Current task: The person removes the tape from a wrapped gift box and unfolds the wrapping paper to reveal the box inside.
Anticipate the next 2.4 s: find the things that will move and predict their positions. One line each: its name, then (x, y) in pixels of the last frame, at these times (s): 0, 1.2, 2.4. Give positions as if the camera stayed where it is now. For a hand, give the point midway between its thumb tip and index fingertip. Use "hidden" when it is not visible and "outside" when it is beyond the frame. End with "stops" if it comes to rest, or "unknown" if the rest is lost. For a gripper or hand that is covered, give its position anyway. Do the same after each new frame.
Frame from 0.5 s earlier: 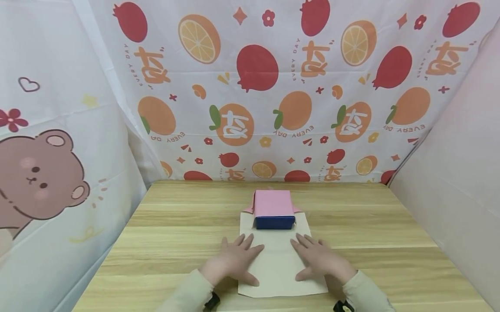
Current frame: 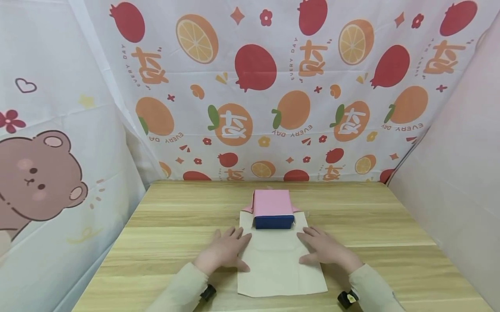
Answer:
left hand: (237, 253) (239, 200) (238, 197)
right hand: (286, 248) (281, 201) (276, 195)

